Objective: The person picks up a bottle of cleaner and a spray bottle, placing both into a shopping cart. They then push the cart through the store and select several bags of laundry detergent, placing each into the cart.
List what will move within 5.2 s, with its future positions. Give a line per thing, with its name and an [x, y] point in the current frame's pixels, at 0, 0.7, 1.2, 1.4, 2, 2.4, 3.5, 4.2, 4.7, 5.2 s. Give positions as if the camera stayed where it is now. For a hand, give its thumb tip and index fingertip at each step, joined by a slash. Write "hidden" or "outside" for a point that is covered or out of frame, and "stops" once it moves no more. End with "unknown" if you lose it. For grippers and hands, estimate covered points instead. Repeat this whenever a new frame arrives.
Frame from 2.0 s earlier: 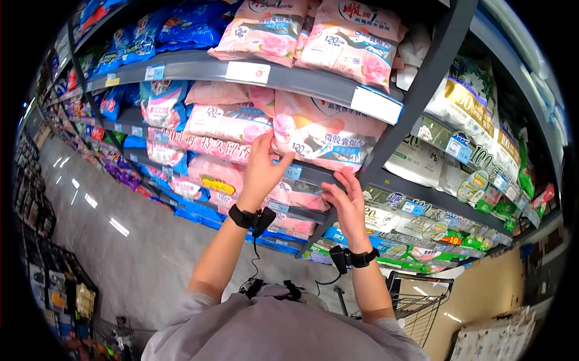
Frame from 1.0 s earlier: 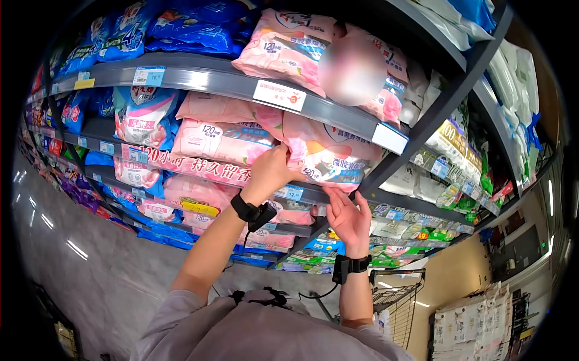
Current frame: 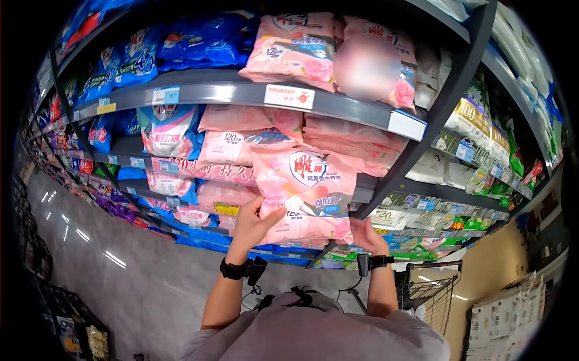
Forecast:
pink detergent bag: [306, 192] [326, 269] [354, 321] [364, 329] outside outside outside outside [410, 360] [410, 360]
left hand: [284, 209]/[281, 201] [307, 293]/[309, 280] [342, 340]/[339, 324] [351, 347]/[351, 334] [341, 359]/[352, 348] [393, 351]/[398, 343] [432, 348]/[433, 348] [419, 347]/[420, 347] [413, 350]/[417, 345] [359, 339]/[357, 331]
right hand: [361, 214]/[340, 219] [352, 288]/[352, 276] [371, 329]/[367, 323] [376, 332]/[405, 312] outside outside outside/[426, 360] outside/[413, 358] [414, 360]/[410, 359] [392, 341]/[387, 340]

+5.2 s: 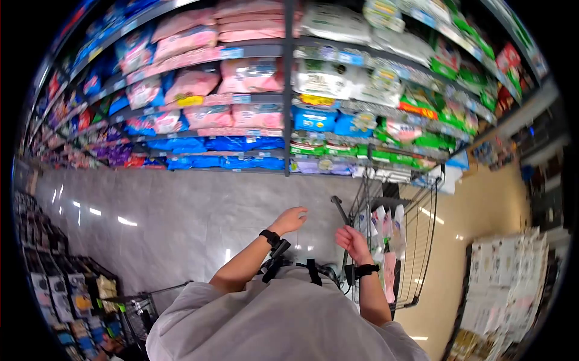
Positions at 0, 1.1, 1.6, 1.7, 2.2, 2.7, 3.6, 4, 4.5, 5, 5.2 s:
wire shopping cart: [394, 239] [389, 209] [375, 216] [369, 214] [340, 211] [312, 207] [277, 209] [245, 210] [262, 203] [185, 121] [185, 121]
left hand: [305, 216]/[306, 209] [218, 256]/[216, 260] [188, 254]/[189, 258] [184, 264]/[186, 268] [179, 271]/[181, 271] [156, 225]/[159, 226] [142, 178]/[145, 180] [150, 165]/[152, 167] [163, 150]/[167, 149] [151, 58]/[159, 55] [152, 44]/[159, 47]
right hand: [349, 227]/[344, 226] [362, 237]/[370, 234] [351, 237]/[352, 238] [342, 236]/[346, 235] [308, 245]/[313, 243] [277, 245]/[279, 246] [247, 213]/[256, 222] [215, 199]/[231, 200] [220, 209]/[231, 213] [216, 55]/[217, 61] [206, 25]/[207, 33]

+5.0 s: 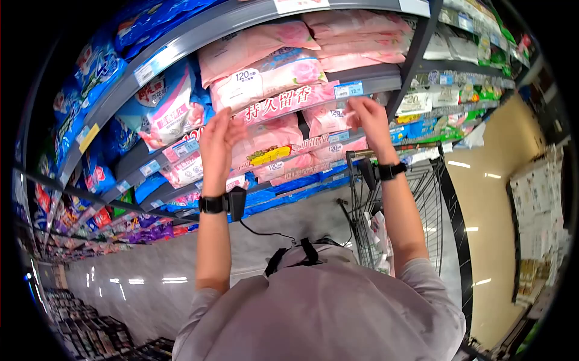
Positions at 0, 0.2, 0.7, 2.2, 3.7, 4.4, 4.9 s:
pink detergent bag: [256, 48] [256, 48] [251, 49] [345, 219] [430, 289] [414, 282] [406, 280]
left hand: [223, 115]/[231, 108] [209, 90]/[220, 94] [199, 80]/[208, 86] [309, 241]/[316, 227] [431, 272]/[434, 273] [413, 270]/[415, 270] [389, 272]/[392, 267]
right hand: [352, 100]/[346, 106] [324, 52]/[318, 63] [311, 43]/[310, 54] [383, 230]/[420, 225] [438, 295]/[434, 291] [414, 286]/[408, 280] [404, 280]/[397, 278]

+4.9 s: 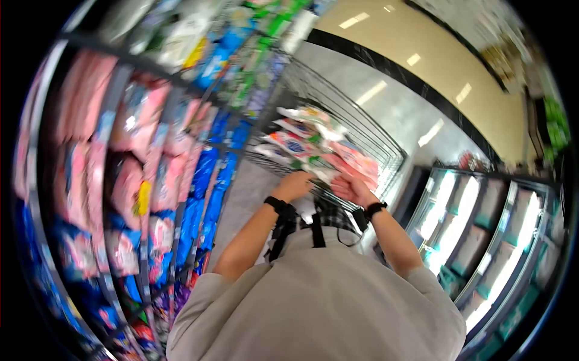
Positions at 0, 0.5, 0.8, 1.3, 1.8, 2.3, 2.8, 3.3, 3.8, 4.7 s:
blue and white detergent bag: [74, 250] [74, 250] [74, 250] [78, 253] [76, 261] [97, 251] [136, 226] [239, 214] [374, 158] [381, 156]
left hand: [311, 183]/[312, 175] [201, 217]/[198, 206] [124, 250]/[119, 247] [87, 270]/[83, 282] [88, 269]/[84, 280] [121, 271]/[105, 278] [146, 259]/[114, 246] [215, 207]/[207, 196] [375, 161]/[353, 169] [376, 127]/[371, 137]
right hand: [343, 173]/[335, 177] [214, 197]/[215, 201] [125, 224]/[128, 221] [77, 254]/[66, 237] [79, 262]/[67, 254] [101, 263]/[95, 249] [151, 233]/[155, 227] [280, 207]/[261, 198] [385, 172]/[399, 157] [405, 159]/[401, 162]

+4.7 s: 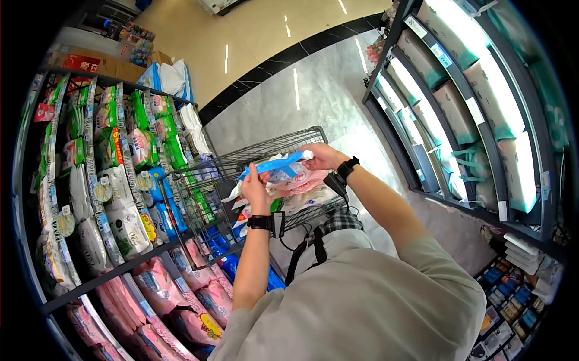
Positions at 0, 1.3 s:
left hand: [251, 163]/[258, 170] [275, 220]/[276, 219]
right hand: [299, 147]/[299, 152] [302, 214]/[294, 206]

